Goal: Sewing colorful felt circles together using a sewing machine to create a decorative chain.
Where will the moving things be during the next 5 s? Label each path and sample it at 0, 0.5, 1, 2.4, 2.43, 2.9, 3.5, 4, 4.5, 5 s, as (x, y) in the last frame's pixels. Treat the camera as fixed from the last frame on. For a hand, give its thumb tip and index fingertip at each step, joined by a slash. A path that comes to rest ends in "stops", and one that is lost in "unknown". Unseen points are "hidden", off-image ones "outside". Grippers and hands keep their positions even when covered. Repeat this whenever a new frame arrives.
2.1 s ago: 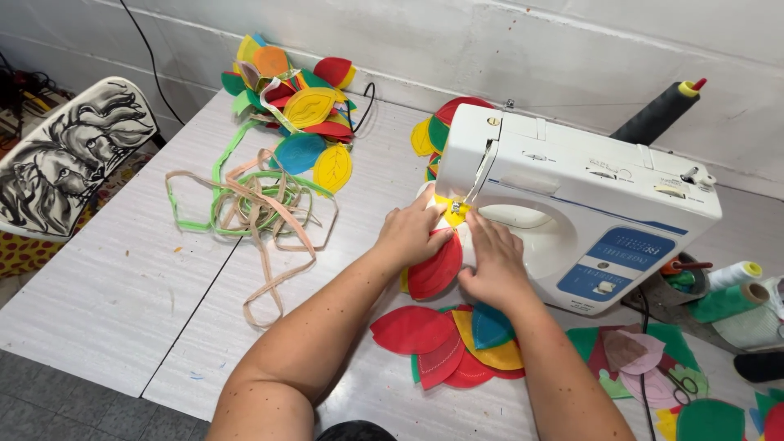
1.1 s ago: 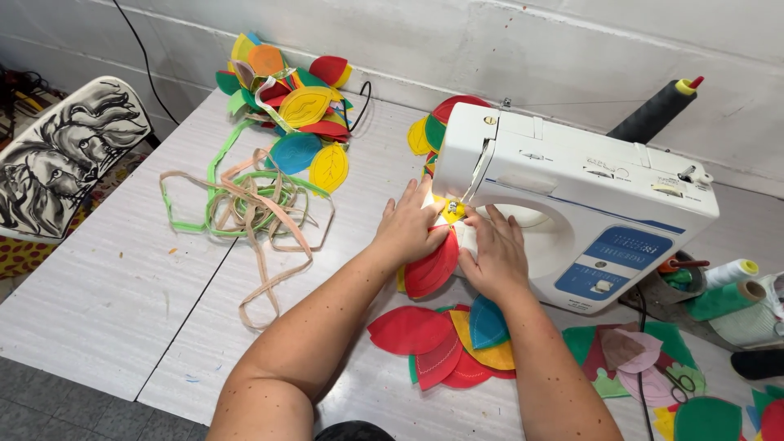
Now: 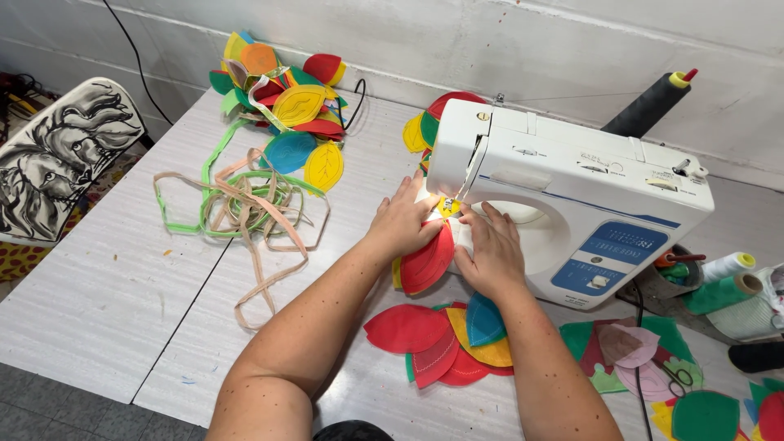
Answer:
red and yellow felt leaf: (426, 262) (427, 259) (428, 249) (428, 249) (428, 249) (428, 249) (402, 240) (380, 233) stops
yellow stitched felt leaf: (447, 207) (445, 204) (444, 204) (482, 211) stops
left hand: (444, 223)/(438, 199) (440, 231)/(428, 200) (426, 112)/(445, 149) (427, 118)/(462, 148) (428, 118)/(463, 148) (447, 111)/(475, 134) (453, 242)/(446, 223) (458, 248)/(448, 220) (457, 252)/(446, 219) (452, 248)/(437, 221)
right hand: (459, 249)/(463, 223) (469, 242)/(476, 218) (485, 237)/(482, 216) (459, 243)/(464, 220) (460, 242)/(465, 219) (464, 239)/(466, 218) (460, 238)/(455, 219) (476, 231)/(471, 230) (473, 237)/(466, 229) (472, 237)/(466, 230)

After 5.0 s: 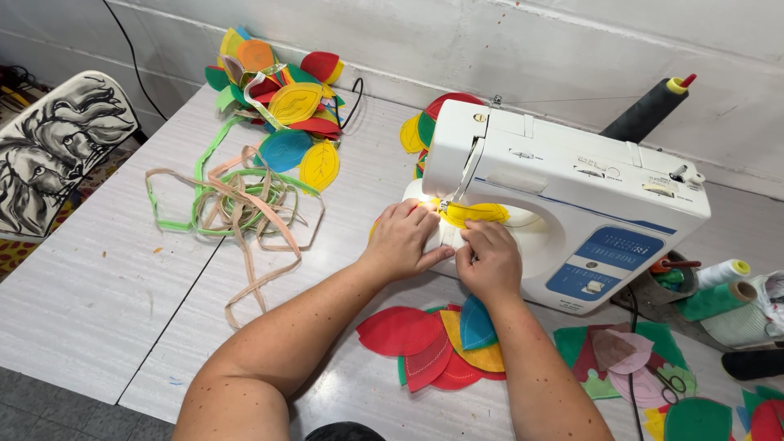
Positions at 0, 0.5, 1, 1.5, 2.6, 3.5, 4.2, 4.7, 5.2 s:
red and yellow felt leaf: (374, 229) hidden hidden hidden (406, 200) (406, 200) (431, 262) stops
yellow stitched felt leaf: (475, 213) (476, 214) (476, 214) (478, 214) (478, 214) (479, 213) (431, 207) (416, 195) (418, 206)
left hand: (448, 251)/(434, 223) (450, 252)/(433, 220) (450, 250)/(434, 217) (450, 250)/(437, 213) (407, 161)/(410, 168) (446, 105)/(469, 127) (435, 230)/(420, 204) (440, 258)/(423, 225) (423, 93)/(475, 133)
right hand: (468, 240)/(463, 233) (467, 241)/(462, 233) (466, 242)/(461, 235) (465, 242)/(460, 234) (465, 242)/(460, 233) (455, 241)/(461, 224) (458, 241)/(468, 216) (443, 249)/(441, 226) (443, 253)/(444, 231)

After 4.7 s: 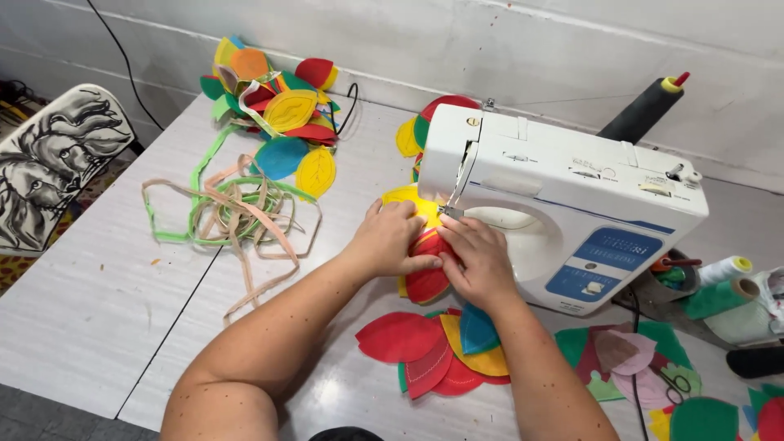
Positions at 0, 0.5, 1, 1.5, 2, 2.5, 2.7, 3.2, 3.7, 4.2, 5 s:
left hand: (437, 261)/(419, 229) (413, 98)/(468, 136) (423, 115)/(465, 148) (431, 238)/(421, 238) (432, 245)/(427, 227) (434, 249)/(429, 227) (436, 249)/(429, 226) (441, 251)/(432, 224) (443, 251)/(431, 224) (443, 250)/(431, 224) (446, 253)/(432, 217)

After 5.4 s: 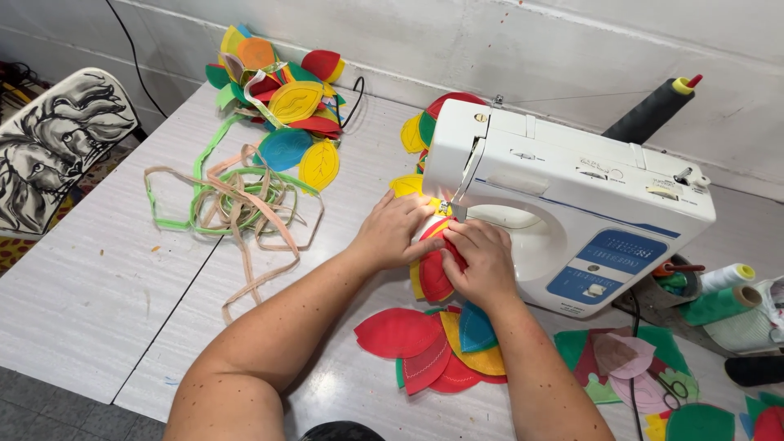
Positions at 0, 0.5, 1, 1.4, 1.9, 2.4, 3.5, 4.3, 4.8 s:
red and yellow felt leaf: (432, 265) (422, 261) (402, 247) (398, 243) (422, 220) (399, 233) stops
blue and green felt leaf: (477, 327) (477, 327) (477, 327) (477, 327) (477, 327) (498, 320) (595, 261) (473, 251) (461, 249)
left hand: (443, 242)/(433, 211) (434, 210)/(430, 203) (438, 201)/(440, 189) (442, 198)/(443, 185) (419, 249)/(408, 244) (479, 310)/(487, 304) (420, 294)/(439, 293) (477, 320)/(471, 253) (459, 305)/(460, 254)
right hand: (442, 252)/(442, 232) (431, 256)/(433, 234) (421, 263)/(422, 234) (417, 267)/(420, 231) (536, 259)/(520, 241) (613, 269)/(602, 252) (650, 266)/(665, 239) (501, 255)/(507, 234) (470, 255)/(465, 239)

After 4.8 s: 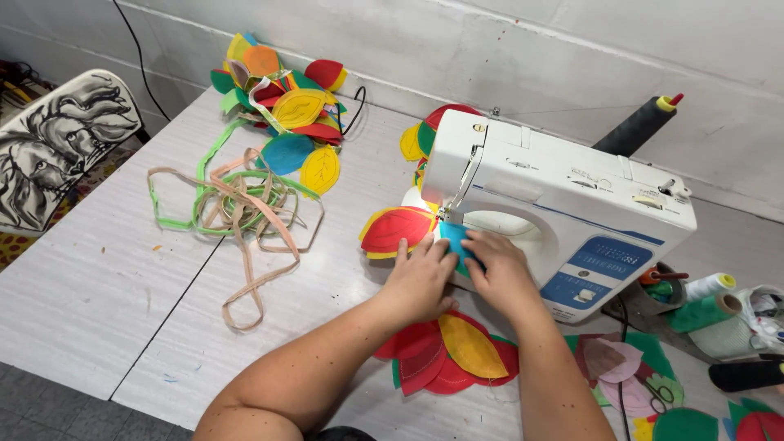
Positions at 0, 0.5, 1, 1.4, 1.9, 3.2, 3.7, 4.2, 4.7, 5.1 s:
red and yellow felt leaf: (397, 230) (397, 230) (397, 230) (396, 202) (397, 199) stops
blue and green felt leaf: (458, 247) (448, 259) (442, 256) (444, 256) (442, 258) (427, 253) (421, 245) (415, 237) (403, 240) (413, 243)
left hand: (454, 306)/(455, 257) (454, 295)/(441, 235) (454, 291)/(437, 231) (452, 255)/(437, 226) (431, 245)/(438, 223) (422, 238)/(433, 223) (423, 233)/(431, 222) (424, 235)/(423, 201) (377, 200)/(394, 191) (414, 230)/(433, 215)
right hand: (465, 258)/(461, 243) (452, 263)/(449, 243) (447, 261)/(443, 239) (463, 249)/(453, 224) (468, 252)/(460, 217) (462, 262)/(445, 242) (451, 260)/(437, 243) stops

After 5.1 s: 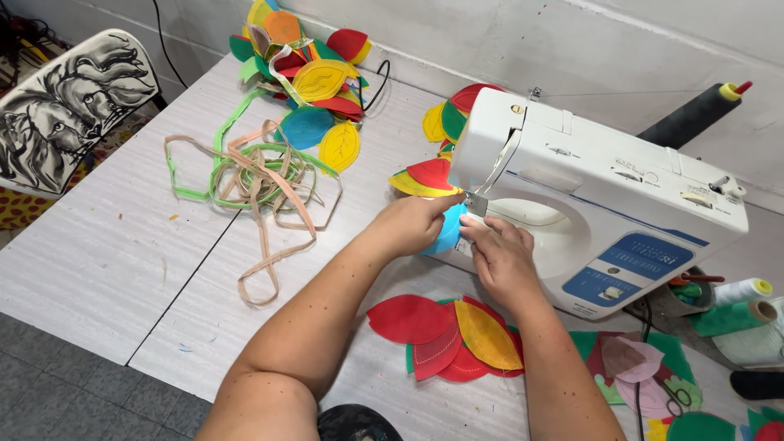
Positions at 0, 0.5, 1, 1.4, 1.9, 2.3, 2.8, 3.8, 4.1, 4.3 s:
left hand: (438, 215)/(458, 200) (412, 192)/(389, 239) (439, 225)/(444, 213) (439, 234)/(438, 228) (439, 234)/(437, 229) (437, 234)/(437, 227) (440, 237)/(437, 231) (443, 244)/(442, 234) (448, 253)/(448, 240) (453, 261)/(457, 242)

